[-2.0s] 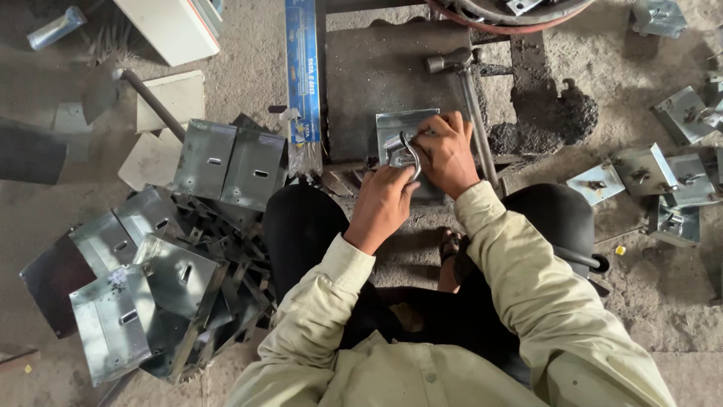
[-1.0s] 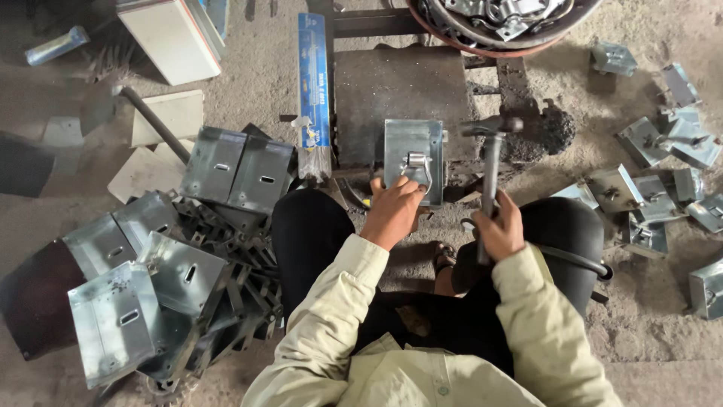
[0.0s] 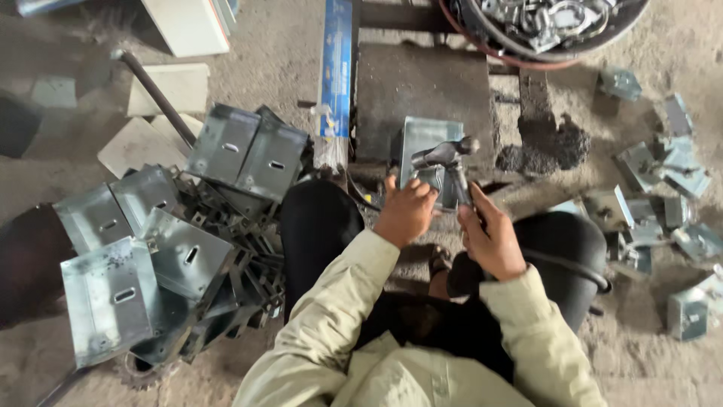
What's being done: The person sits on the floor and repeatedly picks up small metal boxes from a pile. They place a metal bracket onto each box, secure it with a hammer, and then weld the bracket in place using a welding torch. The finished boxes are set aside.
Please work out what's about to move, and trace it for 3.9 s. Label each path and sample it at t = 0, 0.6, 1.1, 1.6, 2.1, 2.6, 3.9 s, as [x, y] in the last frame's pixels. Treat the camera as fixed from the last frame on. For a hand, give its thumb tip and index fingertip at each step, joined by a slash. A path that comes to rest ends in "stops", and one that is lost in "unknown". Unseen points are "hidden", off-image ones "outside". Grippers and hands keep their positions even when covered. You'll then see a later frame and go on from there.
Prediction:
galvanized metal box: [434, 158] [463, 125] [423, 92] [421, 96] [417, 83] [441, 105] [441, 105]
metal ring latch bracket: [430, 176] [429, 143] [428, 115] [427, 123] [426, 63] [427, 96] [426, 100]
ball-peen hammer: [458, 181] [502, 172] [521, 152] [482, 133] [496, 142] [497, 128] [497, 128]
black welding electrode holder: [596, 302] [596, 302] [596, 302] [596, 302] [596, 302] [596, 302] [598, 179]
left hand: [437, 209]/[432, 196] [450, 117]/[437, 126] [426, 43]/[409, 72] [428, 46]/[406, 80] [380, 93]/[389, 90] [409, 109]/[406, 104] [419, 94]/[417, 88]
right hand: [458, 202]/[465, 176] [486, 193]/[501, 170] [491, 184]/[510, 162] [460, 158]/[471, 139] [478, 143]/[484, 130] [683, 287]/[647, 284] [546, 192]/[611, 184]

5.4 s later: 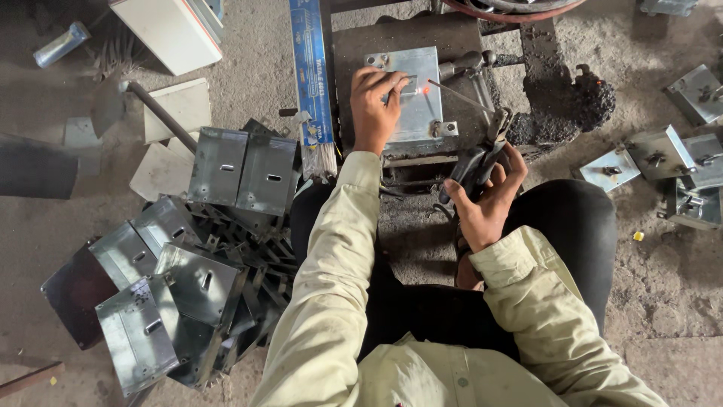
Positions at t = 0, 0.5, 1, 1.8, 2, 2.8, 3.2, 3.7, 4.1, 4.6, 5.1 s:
metal ring latch bracket: [409, 88] [408, 88] [408, 87] [409, 87] [409, 87] hidden hidden hidden [411, 86] [409, 74] [401, 71]
black welding electrode holder: [479, 164] [476, 166] [476, 166] [480, 160] [482, 162] [475, 161] [474, 161] [496, 160] [668, 222] [649, 284] [649, 284]
left hand: [403, 82]/[404, 76] [404, 80]/[404, 74] [404, 81]/[404, 74] [400, 83]/[397, 71] [402, 81]/[403, 73] [395, 82]/[385, 83] [396, 86]/[392, 79] [401, 83]/[400, 75] [408, 79]/[409, 72] [436, 128]/[373, 104] [433, 124]/[362, 107]
right hand: [449, 182]/[505, 145] [446, 186]/[502, 146] [446, 186]/[501, 147] [450, 184]/[502, 143] [453, 178]/[507, 145] [445, 181]/[497, 143] [444, 183]/[497, 143] [462, 176]/[522, 146] [715, 217]/[682, 199] [683, 257]/[664, 263] [502, 151]/[491, 160]

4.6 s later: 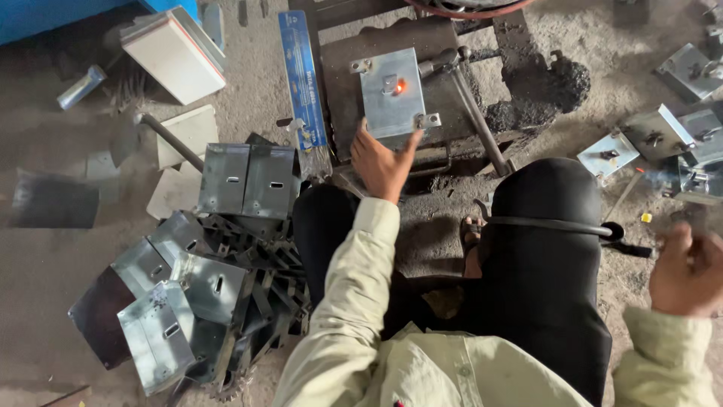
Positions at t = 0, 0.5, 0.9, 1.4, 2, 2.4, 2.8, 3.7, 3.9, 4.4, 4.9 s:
galvanized metal box: [392, 94] [391, 99] [405, 136] [432, 140] [421, 143] [419, 145] [422, 145] [415, 124] [417, 118] [415, 123] [415, 123]
metal ring latch bracket: [391, 86] [385, 85] [395, 129] [425, 150] [417, 156] [415, 162] [425, 150] [414, 116] [416, 109] [416, 115] [416, 115]
black welding electrode holder: [627, 244] [627, 244] [627, 244] [627, 244] [627, 244] [627, 244] [627, 244] [627, 244] [627, 244] [607, 140] [485, 140]
left hand: [420, 131]/[363, 116] [420, 129]/[353, 120] [348, 185]/[410, 157] [371, 182]/[412, 162] [375, 187]/[416, 172] [393, 189]/[417, 170] [388, 175]/[431, 177] [379, 160]/[369, 95] [383, 151]/[367, 89] [401, 158]/[367, 121] [358, 158]/[343, 148]
right hand: [679, 233]/[663, 242] [479, 144]/[473, 155] [441, 179]/[455, 152] [412, 205]/[415, 179] [415, 204]/[411, 181] [402, 205]/[407, 187] [450, 124]/[499, 80] [687, 281]/[632, 303] [660, 270]/[599, 267] [604, 127]/[625, 115] [451, 159]/[507, 119]

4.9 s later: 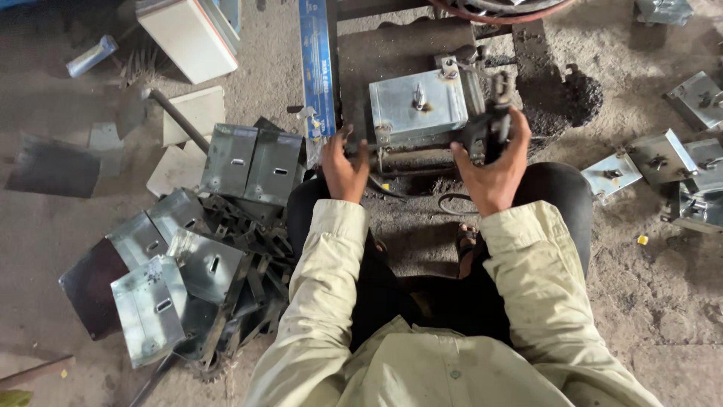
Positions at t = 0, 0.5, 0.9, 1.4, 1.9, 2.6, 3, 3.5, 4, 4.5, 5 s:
black welding electrode holder: [493, 127] [499, 147] [494, 149] [497, 147] [502, 142] [535, 142] [403, 187] [394, 184] stops
left hand: [364, 141]/[349, 130] [349, 137]/[342, 130] [346, 137]/[340, 129] [349, 139]/[344, 132] [440, 251]/[445, 236] [450, 258]/[442, 243] [447, 204]/[462, 204] [443, 199]/[465, 198] [441, 201]/[466, 200] [444, 199]/[471, 198] [454, 208]/[477, 202]
right hand: [457, 147]/[515, 109] [463, 169]/[518, 130] [460, 173]/[508, 134] [462, 168]/[507, 135] [474, 165]/[512, 128] [495, 169]/[560, 133] [398, 222]/[403, 178] [397, 217]/[393, 170] [398, 213]/[393, 165] [397, 206]/[424, 156] [405, 212]/[396, 167]

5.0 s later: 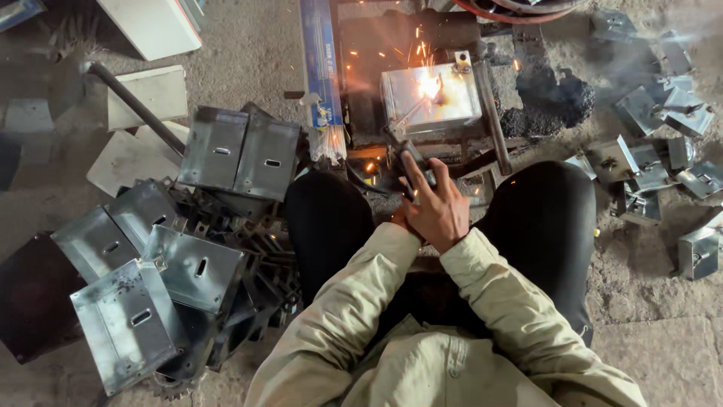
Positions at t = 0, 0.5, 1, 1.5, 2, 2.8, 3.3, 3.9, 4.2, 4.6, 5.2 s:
galvanized metal box: [430, 99] [430, 99] [430, 99] [430, 99] [430, 99] [430, 99] [421, 83] hidden hidden hidden hidden
metal ring latch bracket: [435, 89] [435, 89] [435, 89] [435, 89] [435, 89] [435, 89] [425, 60] hidden hidden hidden hidden
black welding electrode holder: [411, 166] [412, 166] [412, 162] [412, 160] [409, 157] [597, 241] stops
galvanized metal box: [128, 326] [128, 326] [128, 326] [128, 326] [128, 326] [128, 326] [128, 326] [128, 326] [128, 326] [113, 333] [232, 119]
left hand: [426, 200]/[446, 195] [409, 199]/[429, 191] [410, 193]/[432, 187] [407, 190]/[433, 190] [433, 204]/[430, 188] [372, 136]/[349, 61] [379, 102]/[358, 86] [544, 253]/[559, 218] [353, 214]/[343, 193] [159, 307]/[124, 322] [201, 153]/[210, 131]
right hand: [404, 201]/[407, 153] [404, 203]/[406, 154] [404, 201]/[409, 153] [401, 198]/[413, 149] [403, 194]/[409, 151] [583, 252]/[579, 260] [472, 238]/[471, 235] [434, 254]/[429, 240] [455, 244]/[443, 228] [403, 203]/[398, 186] [417, 186]/[413, 170]

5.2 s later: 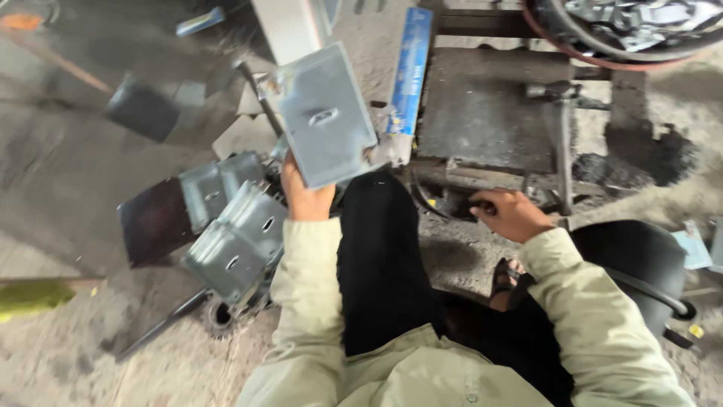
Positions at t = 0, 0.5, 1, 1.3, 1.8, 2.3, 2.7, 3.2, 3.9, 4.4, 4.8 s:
ball-peen hammer: [563, 133] [563, 133] [563, 133] [563, 133] [563, 133] [563, 133] [563, 133] [563, 130] [585, 192] [719, 322] [628, 142]
galvanized metal box: [320, 115] [401, 88] [502, 153] [514, 157] [514, 157] [514, 157] [514, 157] [509, 160] [505, 157] stops
metal ring latch bracket: hidden hidden hidden hidden [560, 7] [497, 131] [501, 159] [500, 163] [507, 167] [507, 170] [500, 174]
left hand: [296, 141]/[306, 127] [392, 103]/[383, 91] [518, 184]/[512, 152] [568, 94]/[561, 70] [572, 24]/[555, 14] [501, 105]/[495, 107] [513, 180]/[510, 170] [514, 200]/[504, 190] [515, 204]/[510, 194] [512, 207]/[508, 198] [516, 204]/[509, 190]
right hand: [475, 211]/[475, 197] [479, 209]/[481, 198] [461, 267]/[462, 251] [460, 249]/[457, 220] [456, 247]/[461, 234] [531, 169]/[537, 150] [508, 168]/[507, 158] [552, 173]/[576, 164] [557, 232]/[551, 220] [703, 326]/[673, 323] [597, 197]/[614, 175]

